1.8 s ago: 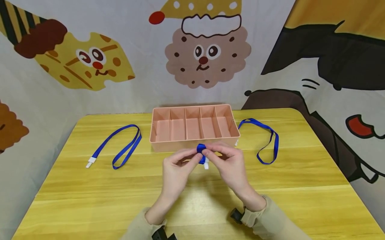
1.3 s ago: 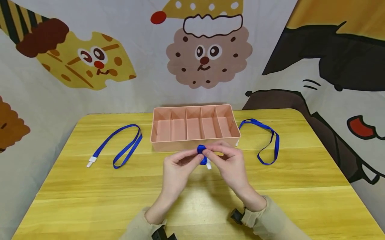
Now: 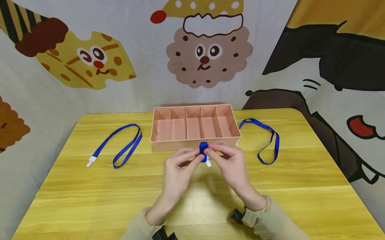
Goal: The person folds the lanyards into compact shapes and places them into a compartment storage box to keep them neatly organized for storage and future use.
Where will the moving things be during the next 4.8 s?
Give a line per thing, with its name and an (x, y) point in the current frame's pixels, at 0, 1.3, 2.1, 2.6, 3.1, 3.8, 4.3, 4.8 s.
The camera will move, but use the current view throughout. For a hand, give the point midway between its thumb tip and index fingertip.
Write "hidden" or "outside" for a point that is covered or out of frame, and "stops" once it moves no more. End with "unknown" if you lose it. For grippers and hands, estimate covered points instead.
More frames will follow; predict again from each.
blue lanyard with white clip: (204, 151) (203, 150) (209, 146) (214, 140) (223, 128) (227, 116) (227, 123) (227, 127)
left hand: (203, 154) (203, 149) (171, 138) (151, 137) stops
right hand: (206, 149) (206, 149) (212, 143) (217, 138) (226, 125) (228, 113) (228, 122) (226, 124)

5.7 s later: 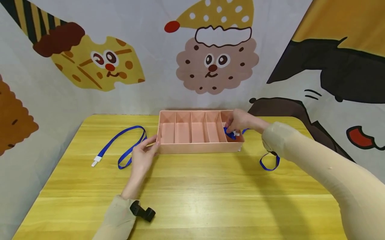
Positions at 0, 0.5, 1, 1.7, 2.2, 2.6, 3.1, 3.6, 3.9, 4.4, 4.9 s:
blue lanyard with white clip: (269, 161) (269, 161) (269, 161) (269, 161) (269, 161) (269, 161) (269, 161) (269, 161) (299, 142) (293, 142) (310, 146)
left hand: (159, 140) (158, 140) (158, 140) (159, 140) (159, 136) (185, 142) (235, 161) (259, 159) (261, 158) (262, 159) (257, 160)
right hand: (228, 131) (228, 132) (227, 133) (227, 132) (240, 123) (262, 128) (276, 139) (275, 145) (272, 147) (278, 151) (283, 150)

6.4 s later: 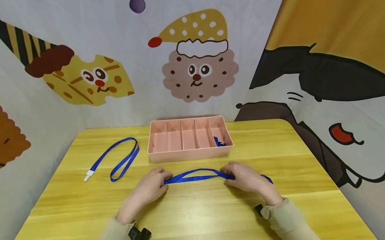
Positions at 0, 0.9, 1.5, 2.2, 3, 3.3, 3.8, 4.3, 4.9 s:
blue lanyard with white clip: (208, 173) (206, 170) (203, 163) (199, 160) (199, 170) (196, 171) (196, 170) (191, 161) (188, 157)
left hand: (171, 182) (171, 178) (172, 175) (167, 170) (172, 170) (172, 171) (170, 170) (164, 165) (157, 161)
right hand: (224, 178) (221, 174) (222, 166) (229, 163) (209, 167) (186, 162) (183, 169) (194, 166) (208, 162)

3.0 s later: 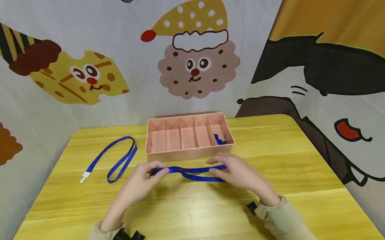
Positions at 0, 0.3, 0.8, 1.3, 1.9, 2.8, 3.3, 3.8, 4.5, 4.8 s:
blue lanyard with white clip: (199, 174) (195, 176) (196, 175) (190, 165) (186, 162) (187, 154) (186, 155) (186, 152) (186, 149) (186, 148)
left hand: (170, 173) (170, 174) (168, 172) (162, 168) (154, 163) (138, 157) (136, 156) (133, 155) (132, 156) (129, 155)
right hand: (209, 168) (185, 164) (182, 171) (194, 168) (208, 163) (230, 152) (233, 156) (233, 152) (240, 144) (245, 142)

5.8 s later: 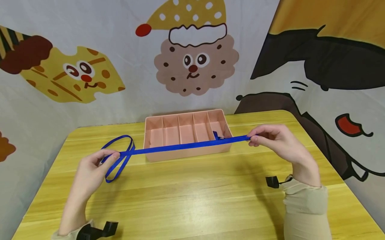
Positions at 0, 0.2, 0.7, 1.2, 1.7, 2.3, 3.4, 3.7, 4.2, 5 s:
blue lanyard with white clip: (183, 146) (183, 145) (183, 144) (186, 143) (194, 158) (197, 160) (204, 158) (204, 157) (208, 160) (203, 157)
left hand: (119, 154) (117, 154) (116, 153) (121, 157) (144, 180) (195, 162) (204, 162) (203, 161) (206, 161) (203, 156)
right hand: (252, 139) (252, 136) (253, 135) (253, 127) (256, 128) (258, 127) (273, 123) (252, 138) (237, 146) (209, 151)

